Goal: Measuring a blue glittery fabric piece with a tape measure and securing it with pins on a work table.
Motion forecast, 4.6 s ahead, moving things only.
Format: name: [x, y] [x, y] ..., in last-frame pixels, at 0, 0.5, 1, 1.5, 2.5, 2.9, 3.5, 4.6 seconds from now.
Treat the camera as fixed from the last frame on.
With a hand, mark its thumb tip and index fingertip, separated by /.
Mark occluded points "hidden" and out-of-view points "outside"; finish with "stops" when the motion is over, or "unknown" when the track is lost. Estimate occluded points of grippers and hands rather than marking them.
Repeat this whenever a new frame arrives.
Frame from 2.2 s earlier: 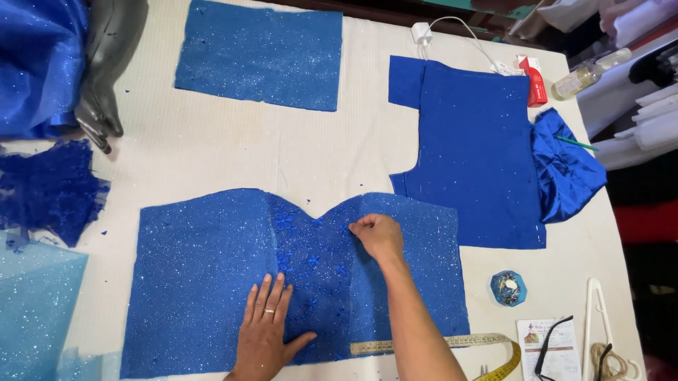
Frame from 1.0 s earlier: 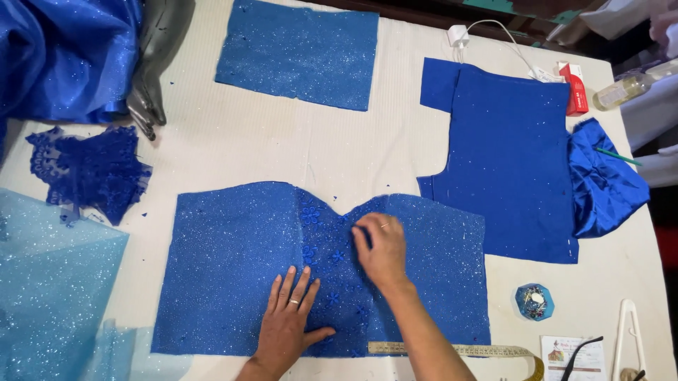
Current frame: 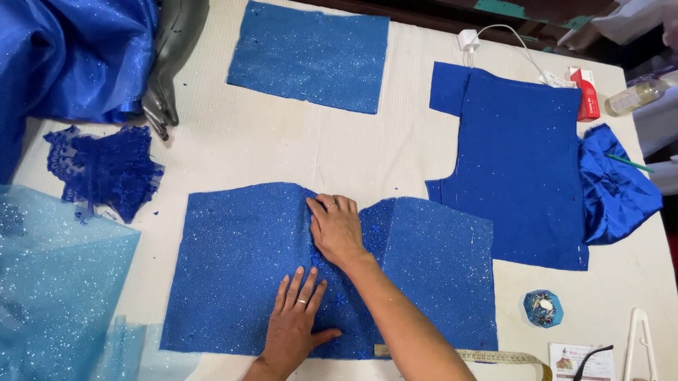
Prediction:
left hand: [343, 332]/[325, 281] [301, 235]/[305, 229] [313, 228]/[309, 228] [315, 223]/[305, 212] [356, 256]/[344, 221] [356, 258]/[342, 220] [352, 277]/[341, 238] outside/[346, 345]
right hand: [313, 217]/[308, 199] [324, 251]/[320, 241] [320, 254]/[316, 242] [321, 254]/[316, 243] [382, 225]/[384, 211] [383, 225]/[384, 211] [352, 262]/[365, 234] outside/[360, 364]

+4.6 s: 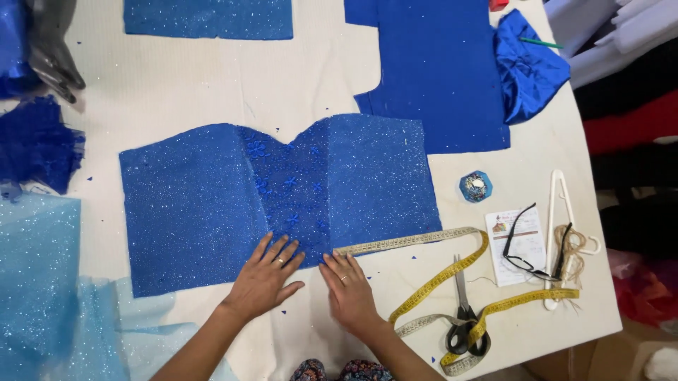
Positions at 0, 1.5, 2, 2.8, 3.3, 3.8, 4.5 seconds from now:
yellow and white tape measure: [450, 271] [446, 283] [438, 288] [328, 296] [275, 272] stops
left hand: [306, 285]/[306, 253] [337, 247]/[334, 242] [341, 250]/[335, 242] [176, 309]/[188, 301] [146, 292]/[151, 286] [138, 292]/[144, 288] [138, 289]/[143, 285]
right hand: [331, 284]/[320, 264] [455, 241]/[454, 239] [461, 248]/[459, 242] [334, 299]/[338, 289] [288, 275]/[289, 270] stops

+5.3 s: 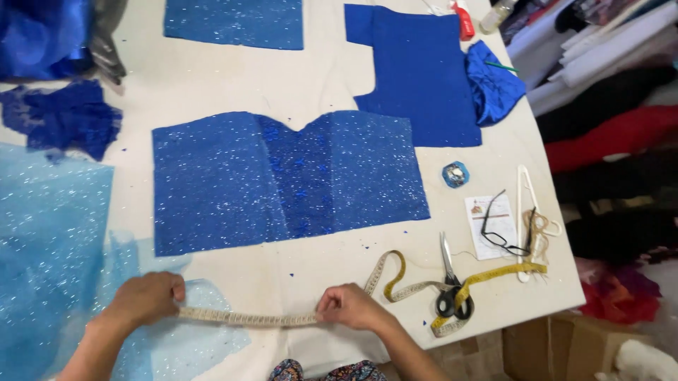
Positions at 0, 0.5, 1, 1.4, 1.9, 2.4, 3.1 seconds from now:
left hand: [166, 310]/[178, 304] [252, 314]/[250, 306] [301, 269]/[290, 264] [290, 263]/[282, 259] [270, 257]/[261, 252] [269, 256]/[260, 246] [269, 259]/[258, 246]
right hand: [319, 319]/[319, 316] [406, 283]/[404, 279] [458, 180]/[456, 180] [457, 180]/[455, 183] [455, 184]/[458, 185] [458, 185]/[460, 181] [474, 174]/[466, 172]

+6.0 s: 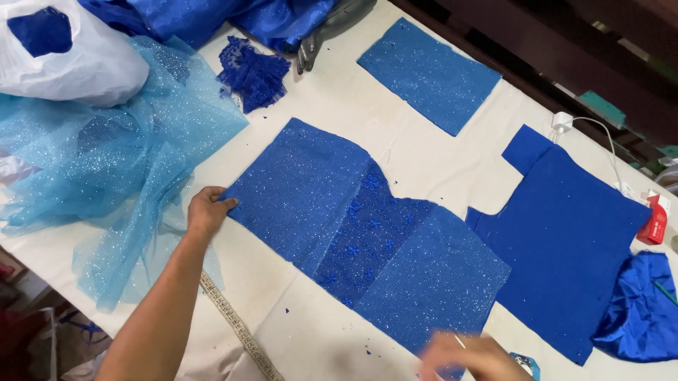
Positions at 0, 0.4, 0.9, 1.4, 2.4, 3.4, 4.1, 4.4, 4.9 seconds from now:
blue glittery bodice fabric piece: [368, 241] [363, 237] [359, 234] [363, 231] [371, 233] [369, 232] [362, 230] [361, 229] [361, 236]
small sewing pin: hidden [371, 183] [368, 169] [340, 191] [272, 213] [267, 209] [266, 228] [288, 252] [365, 276]
left hand: [235, 201]/[224, 190] [229, 203]/[227, 190] [230, 206]/[229, 192] [238, 205]/[237, 199] [261, 220]/[261, 212] [238, 208]/[244, 205] [224, 206]/[222, 202] [217, 202]/[218, 201] [227, 211]/[227, 214]
right hand: [401, 330]/[384, 324] [375, 186]/[372, 181] [373, 169]/[370, 167] [343, 190]/[341, 184] [274, 210]/[272, 210] [269, 208]/[267, 207] [271, 233]/[266, 226] [292, 252]/[288, 247] [368, 279]/[371, 268]

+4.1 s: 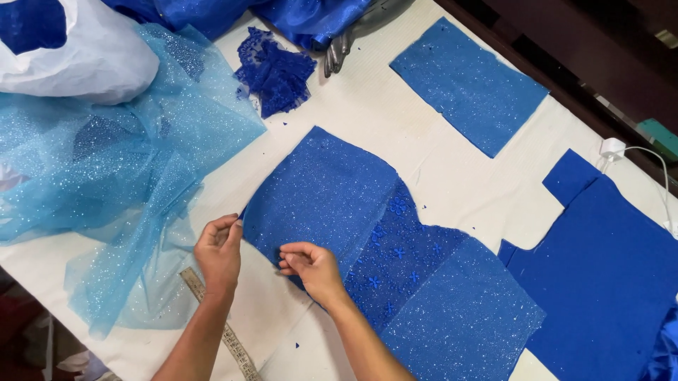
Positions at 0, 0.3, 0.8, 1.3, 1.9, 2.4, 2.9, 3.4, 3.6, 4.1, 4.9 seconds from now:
small sewing pin: [282, 252] [305, 281] [389, 313] [385, 322] [347, 312] [316, 292] [315, 292] [344, 285] [356, 282] [376, 291] [383, 296]
left hand: [237, 224]/[235, 220] [229, 220]/[230, 217] [240, 231]/[239, 232] [277, 278]/[284, 274] [278, 281]/[291, 280] [276, 278]/[292, 276] [271, 278]/[290, 275] [272, 276]/[276, 276] [272, 277]/[271, 272] [274, 276]/[281, 270] [309, 285]/[311, 286]
right hand: [287, 258]/[282, 249] [310, 282]/[306, 275] [392, 317]/[395, 303] [387, 328]/[389, 319] [354, 312]/[343, 308] [319, 295]/[324, 292] [316, 296]/[323, 293] [318, 294]/[326, 284] [360, 287]/[356, 279] [382, 298]/[376, 287] [386, 299]/[392, 291]

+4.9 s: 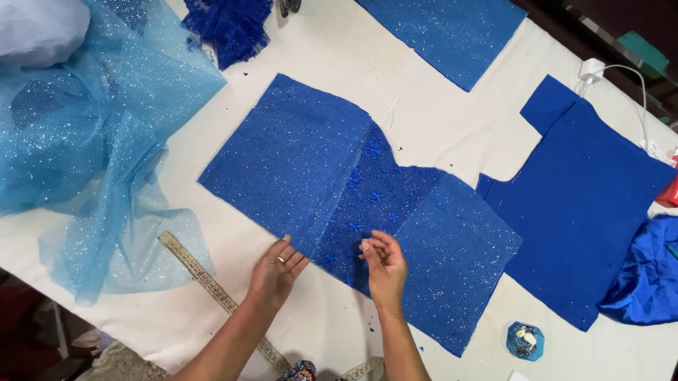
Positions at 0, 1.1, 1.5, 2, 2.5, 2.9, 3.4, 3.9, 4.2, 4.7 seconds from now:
small sewing pin: [362, 241] [332, 239] [331, 238] [328, 238] [331, 235] [333, 236] [331, 236] [334, 235] [331, 237] hidden
left hand: [286, 238]/[290, 240] [324, 251]/[318, 250] [324, 251]/[318, 248] [323, 249]/[319, 248] [325, 251]/[311, 252] [325, 254]/[311, 254] [320, 258]/[315, 255] [319, 258]/[317, 246] [319, 257]/[316, 247] [314, 259]/[307, 257]
right hand: [365, 244]/[371, 236] [334, 241]/[335, 238] [333, 240]/[335, 239] [330, 240]/[330, 238] [335, 236]/[331, 237] [336, 236]/[333, 240] [334, 235]/[332, 239] [339, 236]/[337, 242] [336, 237]/[333, 243] [331, 237]/[336, 225]

